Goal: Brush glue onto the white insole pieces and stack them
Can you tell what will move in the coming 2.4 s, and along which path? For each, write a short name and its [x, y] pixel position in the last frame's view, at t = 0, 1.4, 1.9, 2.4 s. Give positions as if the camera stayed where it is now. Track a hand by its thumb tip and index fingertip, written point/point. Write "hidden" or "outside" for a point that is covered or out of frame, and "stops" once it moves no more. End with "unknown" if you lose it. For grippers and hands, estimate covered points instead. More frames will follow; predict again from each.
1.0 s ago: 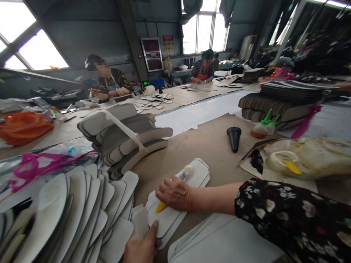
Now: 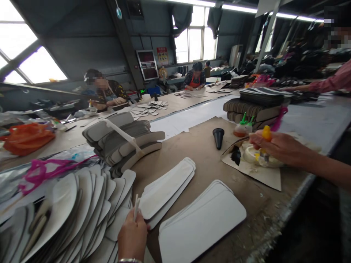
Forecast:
yellow-handled glue brush: [265, 142] [260, 148] [277, 141] [270, 177]
bunch of pale fabric strips: [137, 218] hidden hidden outside
right hand: [249, 135]/[252, 144] [251, 143]/[253, 146] [274, 134]/[271, 142] [257, 172]/[255, 175]

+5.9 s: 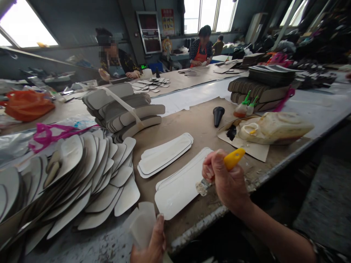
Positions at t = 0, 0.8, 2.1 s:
yellow-handled glue brush: [220, 170] [200, 163] [200, 180]
bunch of pale fabric strips: [143, 230] [145, 222] [144, 232]
left hand: [162, 209]/[161, 229] [162, 204]/[160, 212] [157, 210]/[157, 213]
right hand: [216, 153]/[208, 164] [195, 155]/[193, 161] [185, 187]/[196, 191]

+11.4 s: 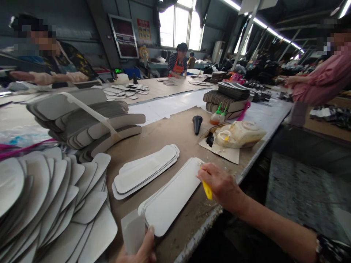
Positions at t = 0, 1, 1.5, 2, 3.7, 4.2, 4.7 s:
yellow-handled glue brush: [205, 182] [228, 132] [233, 127] [250, 125] [194, 183] [221, 167] [189, 215]
bunch of pale fabric strips: hidden hidden hidden [128, 241] hidden hidden outside
right hand: [200, 176]/[199, 178] [226, 128]/[228, 128] [230, 124]/[229, 126] [234, 126]/[233, 129] [189, 183]/[189, 187] [215, 165]/[213, 167] [176, 220]/[176, 225]

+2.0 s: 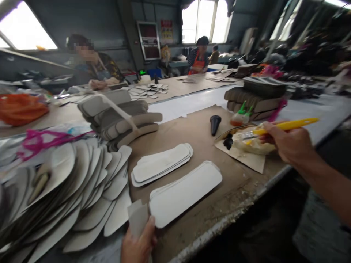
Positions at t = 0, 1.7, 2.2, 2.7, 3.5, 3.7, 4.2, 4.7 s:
yellow-handled glue brush: [277, 129] [203, 185] [234, 173] [193, 215] [224, 203] [194, 189] [173, 193] [173, 193]
bunch of pale fabric strips: [139, 225] hidden hidden [147, 254] outside [134, 244] [141, 229] [143, 222]
pale fabric strip: hidden hidden hidden hidden [217, 209] [219, 223] [188, 203] [191, 204]
right hand: [255, 129]/[254, 132] [198, 185]/[197, 188] [227, 170]/[224, 172] [180, 217]/[180, 221] [198, 188]/[204, 196] [181, 198]/[188, 202] [168, 202]/[167, 201] [169, 204]/[171, 201]

